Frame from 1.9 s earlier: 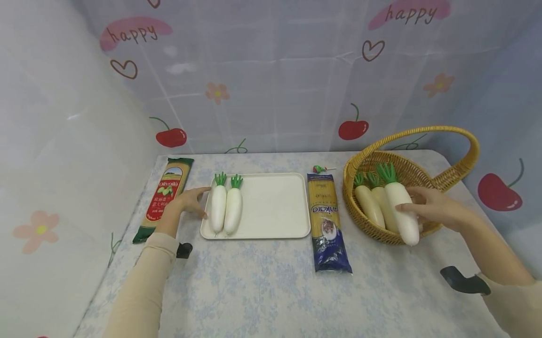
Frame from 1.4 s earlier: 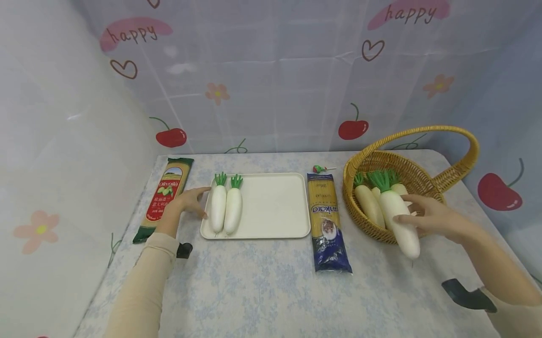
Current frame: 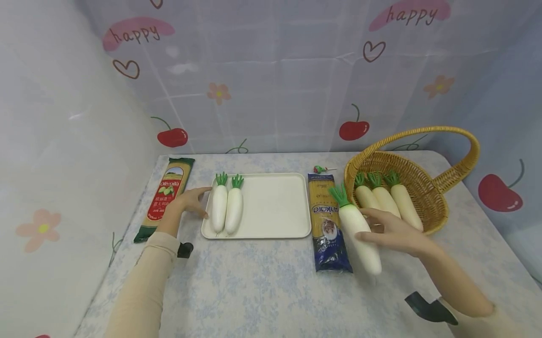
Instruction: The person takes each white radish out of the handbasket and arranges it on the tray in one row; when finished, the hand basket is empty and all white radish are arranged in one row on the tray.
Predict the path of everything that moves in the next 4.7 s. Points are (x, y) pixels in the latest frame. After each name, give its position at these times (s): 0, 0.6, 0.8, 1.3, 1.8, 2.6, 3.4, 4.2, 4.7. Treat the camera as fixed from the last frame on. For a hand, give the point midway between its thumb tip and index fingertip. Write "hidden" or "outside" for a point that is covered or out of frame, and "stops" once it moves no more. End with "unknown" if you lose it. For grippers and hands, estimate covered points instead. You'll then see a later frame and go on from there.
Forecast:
white radish with green leaves: (359, 237) (340, 229) (333, 227) (314, 219) (297, 210) (274, 202) (257, 206) (254, 207) (251, 209)
right hand: (358, 223) (340, 216) (333, 215) (313, 206) (297, 200) (275, 193) (259, 198) (256, 200) (255, 202)

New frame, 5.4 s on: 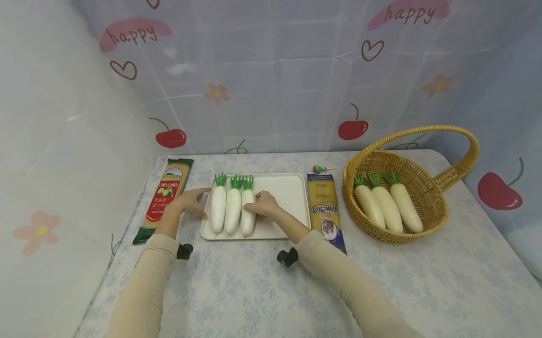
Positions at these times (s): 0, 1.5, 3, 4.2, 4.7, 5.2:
right hand: (253, 201) (281, 202) (370, 197) (405, 188) stops

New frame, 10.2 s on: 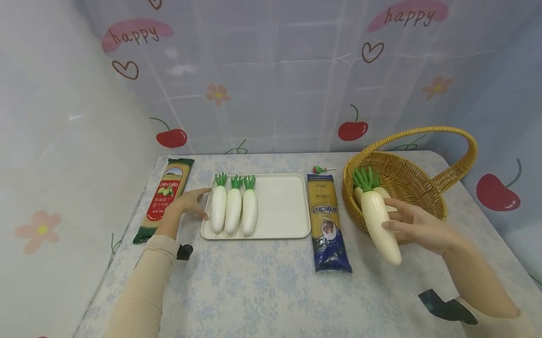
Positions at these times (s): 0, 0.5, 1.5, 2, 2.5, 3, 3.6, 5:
cream-white radish with green leaves: (379, 224) (365, 232) (322, 219) (303, 210) (290, 205) (284, 203) (280, 205) (270, 211)
right hand: (385, 213) (369, 218) (325, 205) (307, 198) (294, 194) (287, 194) (283, 196) (273, 203)

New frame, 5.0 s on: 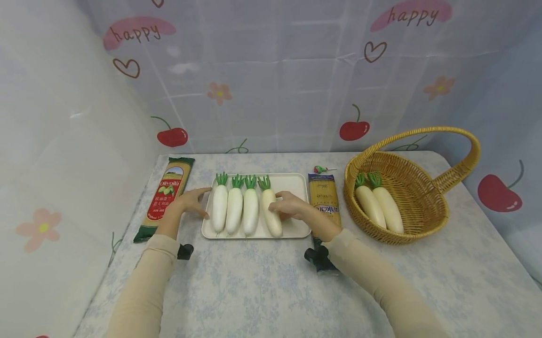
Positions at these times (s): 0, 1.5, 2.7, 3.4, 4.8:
right hand: (274, 203) (273, 201) (271, 203) (278, 200) (356, 191)

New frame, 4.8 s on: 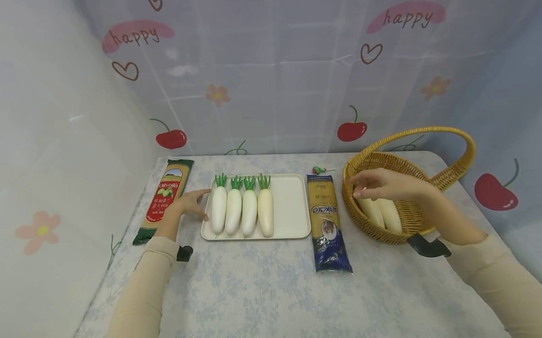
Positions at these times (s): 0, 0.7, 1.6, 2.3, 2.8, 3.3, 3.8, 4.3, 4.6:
cream-white radish with green leaves: (369, 207) (369, 207) (369, 207) (369, 207) (369, 205) (368, 205) (372, 205) (378, 200) (383, 199)
cream-white radish with green leaves: (388, 209) (388, 209) (388, 209) (389, 210) (397, 210) (401, 215) stops
right hand: (354, 190) (383, 180) (375, 195) (371, 197) (371, 203) (372, 201) (373, 204) (380, 195) (386, 194)

